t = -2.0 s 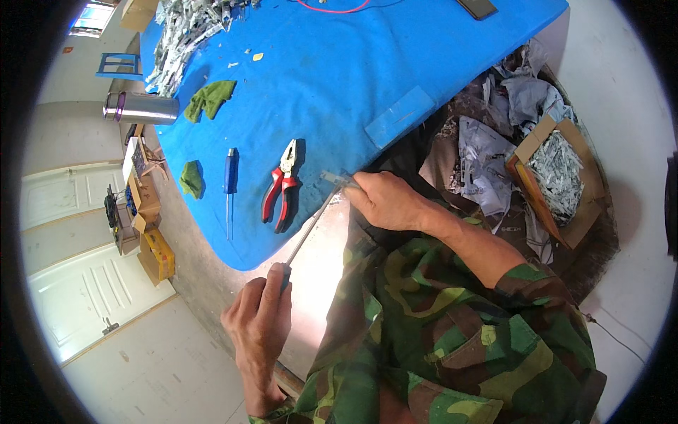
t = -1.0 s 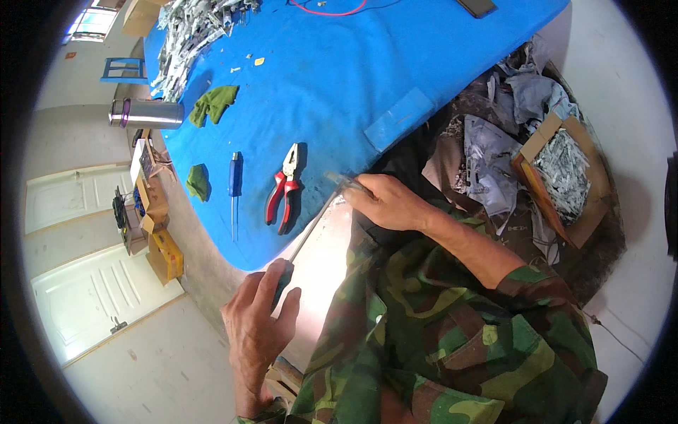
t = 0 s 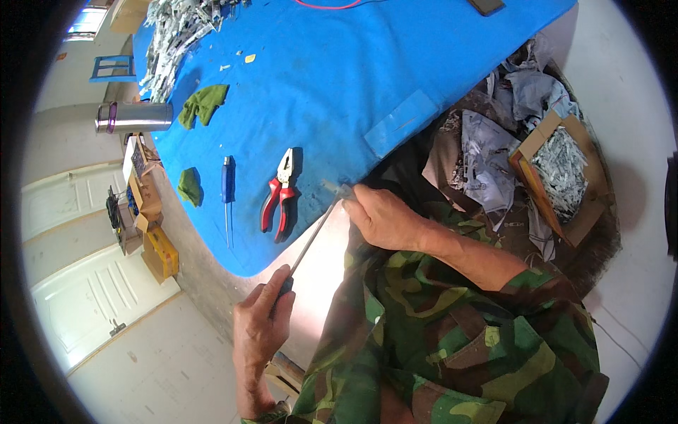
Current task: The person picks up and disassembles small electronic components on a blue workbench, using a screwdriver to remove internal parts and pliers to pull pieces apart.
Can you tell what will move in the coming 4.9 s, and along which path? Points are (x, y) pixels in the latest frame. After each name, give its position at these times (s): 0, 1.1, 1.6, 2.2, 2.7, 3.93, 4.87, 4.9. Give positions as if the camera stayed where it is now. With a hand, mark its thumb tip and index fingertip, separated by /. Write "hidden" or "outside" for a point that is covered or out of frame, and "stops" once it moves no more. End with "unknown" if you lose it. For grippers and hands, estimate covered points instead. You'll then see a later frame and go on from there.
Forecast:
teal-handled screwdriver: (300, 257) (308, 263) (317, 262) (314, 261) (315, 250) (332, 259) (330, 236) (338, 237)
gray plastic component frame: (344, 192) (343, 190) (345, 190) (346, 189) (350, 188) (358, 212) (376, 197) (379, 194)
left hand: (286, 297)/(284, 268) (298, 306)/(294, 279) (303, 298)/(304, 278) (305, 296)/(302, 272) (299, 277)/(306, 263) (311, 286)/(330, 267) (340, 281)/(321, 260) (344, 282)/(324, 261)
right hand: (346, 205)/(358, 207) (345, 205)/(360, 201) (347, 205)/(362, 201) (353, 202)/(365, 198) (352, 203)/(363, 202) (366, 196)/(338, 220) (384, 199)/(378, 194) (386, 197)/(380, 194)

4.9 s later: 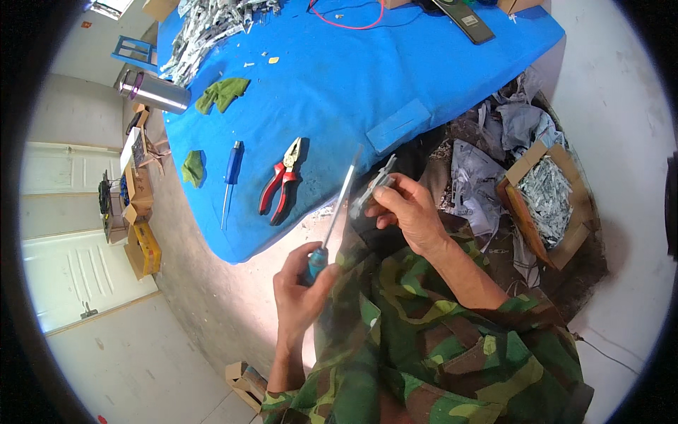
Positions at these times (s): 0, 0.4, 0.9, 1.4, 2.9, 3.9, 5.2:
teal-handled screwdriver: (332, 225) (356, 245) (353, 238) (360, 236) (352, 239) (358, 225) (247, 175)
gray plastic component frame: (374, 185) (401, 163) (408, 163) (411, 164) (416, 164) (428, 155) (440, 162)
small silver motor: (386, 182) (411, 166) (416, 165) (419, 167) (425, 168) (439, 158) (450, 154)
left hand: (333, 269)/(316, 248) (353, 286)/(337, 264) (357, 275)/(344, 257) (368, 273)/(357, 256) (355, 284)/(345, 255) (355, 259)/(350, 230) (266, 201)/(248, 187)
right hand: (380, 188)/(375, 187) (411, 162)/(401, 168) (414, 166)/(406, 167) (417, 168)/(406, 168) (425, 171)/(413, 165) (433, 163)/(426, 165) (450, 154)/(436, 155)

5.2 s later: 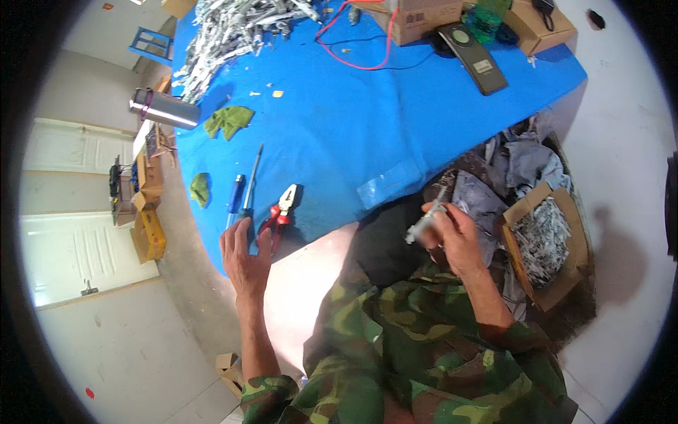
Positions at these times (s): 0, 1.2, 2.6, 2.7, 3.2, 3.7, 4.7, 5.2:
red and black pliers: (279, 216) (278, 217) (335, 284) (336, 286) (339, 280) (340, 279) (336, 295) (329, 292)
gray plastic component frame: (426, 217) (407, 214) (372, 256) (372, 257) (376, 245) (372, 250) (372, 280) (362, 272)
small silver motor: (438, 211) (416, 211) (381, 249) (380, 249) (379, 255) (374, 262) (383, 285) (402, 265)
left hand: (263, 234)/(247, 221) (281, 237)/(261, 218) (337, 301)/(338, 280) (335, 300)/(334, 275) (336, 297)/(329, 269) (329, 298)/(325, 269) (327, 308)/(332, 289) (327, 302)/(324, 289)
right hand: (436, 213)/(424, 209) (423, 202)/(409, 208) (374, 253)/(373, 251) (371, 257)/(373, 253) (369, 268)/(378, 258) (366, 271)/(379, 264) (380, 285)/(375, 282) (411, 257)/(393, 264)

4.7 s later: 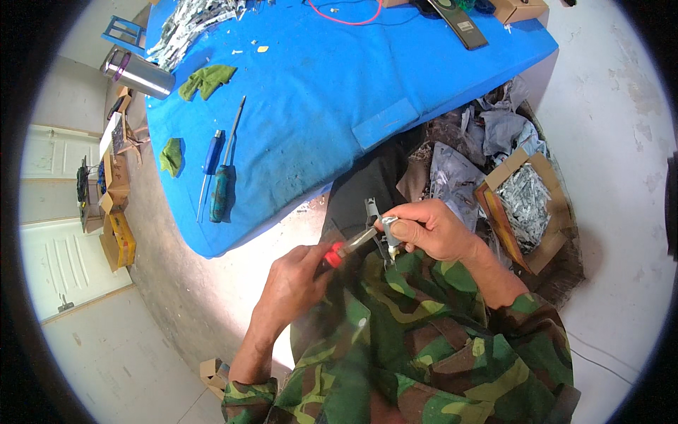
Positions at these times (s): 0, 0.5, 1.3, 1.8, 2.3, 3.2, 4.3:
red and black pliers: (337, 252) (328, 249) (346, 239) (352, 235) (359, 235) (355, 227) (316, 211)
gray plastic component frame: (377, 229) (363, 225) (376, 216) (384, 211) (412, 197) hidden hidden
small silver motor: (392, 230) (410, 207) (418, 193) (410, 203) (484, 222) (540, 238) (458, 179)
left hand: (325, 272)/(329, 248) (326, 264)/(321, 248) (344, 257)/(339, 242) (351, 251)/(345, 238) (354, 253)/(351, 235) (355, 245)/(347, 239) (328, 224)/(315, 218)
right hand: (390, 229)/(381, 229) (419, 196)/(400, 207) (428, 183)/(406, 186) (408, 205)/(394, 209) (427, 199)/(416, 208) (546, 236)/(543, 231) (472, 177)/(458, 173)

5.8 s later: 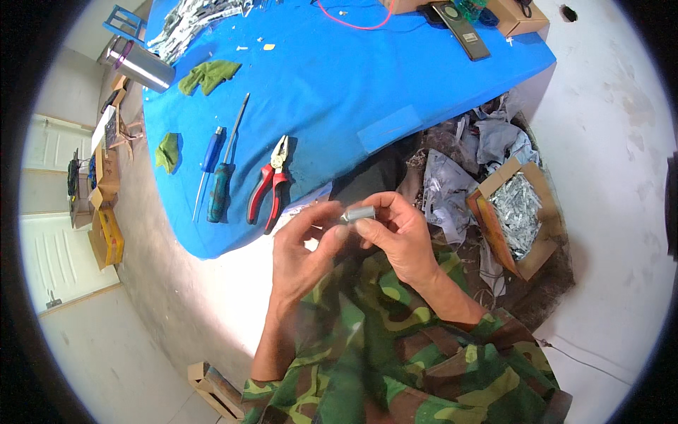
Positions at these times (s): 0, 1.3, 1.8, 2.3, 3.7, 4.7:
small silver motor: (360, 214) (384, 214) (393, 210) (396, 208) (377, 240) (375, 247)
small gray plastic shaft cap: (342, 219) (288, 206) (383, 183) hidden hidden hidden
left hand: (340, 227)/(335, 207) (290, 206)/(285, 185) (377, 204)/(376, 169) (355, 225)/(353, 210) (357, 237)/(357, 241) (356, 246)/(356, 244)
right hand: (361, 223)/(362, 205) (378, 225)/(379, 209) (390, 219)/(383, 212) (396, 215)/(385, 204) (380, 248)/(374, 226) (379, 255)/(370, 232)

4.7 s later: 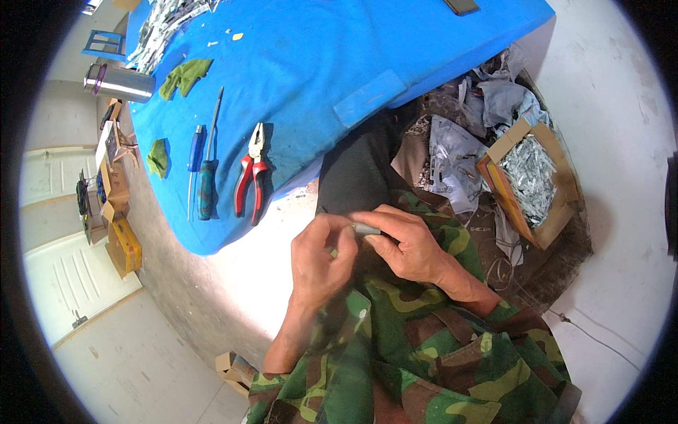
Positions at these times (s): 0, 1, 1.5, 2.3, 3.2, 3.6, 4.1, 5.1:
small silver motor: (366, 229) (376, 214) (369, 210) (345, 232) (344, 236) (332, 237) (295, 262) hidden
left hand: (344, 230)/(345, 227) (303, 223)/(301, 222) (272, 239)/(268, 246) (350, 245)/(335, 232) (340, 248)/(335, 229) (328, 248)/(326, 227) (292, 261)/(293, 260) (199, 247)/(202, 244)
right hand: (371, 238)/(358, 214) (379, 225)/(368, 205) (371, 221)/(362, 206) (353, 239)/(344, 221) (349, 246)/(344, 225) (343, 247)/(338, 226) (342, 227)/(336, 213) (336, 209)/(337, 203)

